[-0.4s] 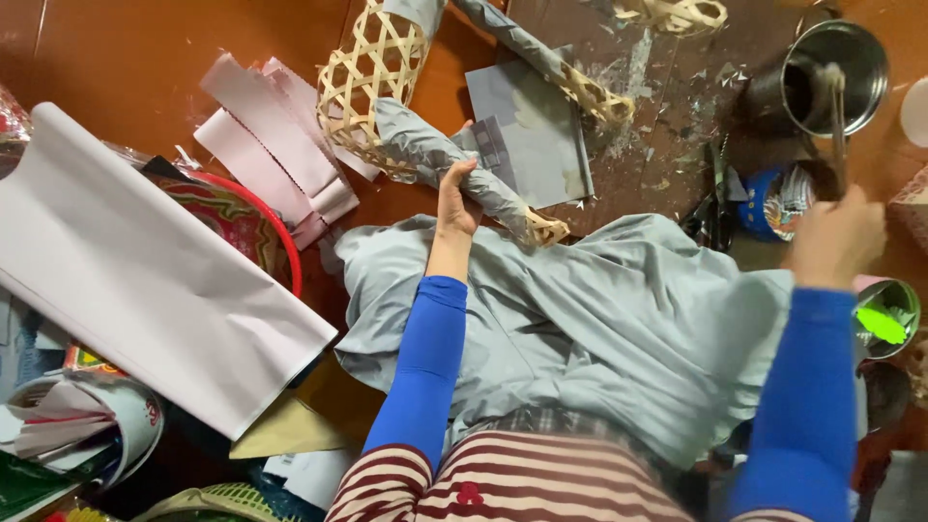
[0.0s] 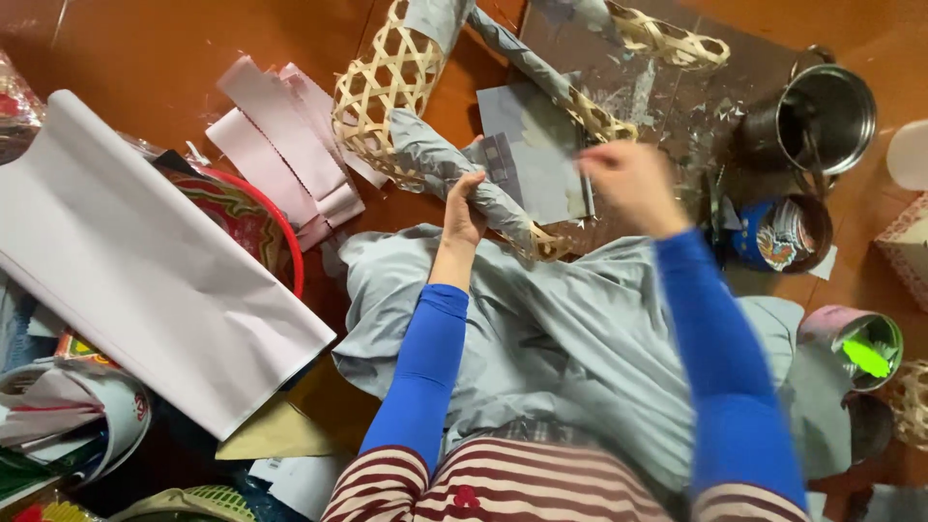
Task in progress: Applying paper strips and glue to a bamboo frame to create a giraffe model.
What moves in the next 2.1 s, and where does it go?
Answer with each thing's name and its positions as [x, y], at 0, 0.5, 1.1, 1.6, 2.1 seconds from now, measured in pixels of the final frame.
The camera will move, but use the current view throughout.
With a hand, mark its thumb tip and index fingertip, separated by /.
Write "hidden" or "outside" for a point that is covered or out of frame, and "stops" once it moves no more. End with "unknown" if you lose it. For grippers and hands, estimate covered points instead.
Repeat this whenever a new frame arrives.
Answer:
woven bamboo giraffe frame: [400, 70] [383, 51] [361, 47] [361, 47] [370, 28]
grey paper strip: hidden [492, 182] [461, 166] [466, 170] [489, 170]
left hand: [479, 175]/[480, 146] [472, 150]/[486, 144] [441, 152]/[448, 126] [446, 146]/[478, 138] [439, 145]/[455, 132]
right hand: [585, 164]/[586, 156] [470, 147]/[474, 142] [450, 197]/[439, 167] [463, 209]/[440, 179] [548, 235]/[545, 200]

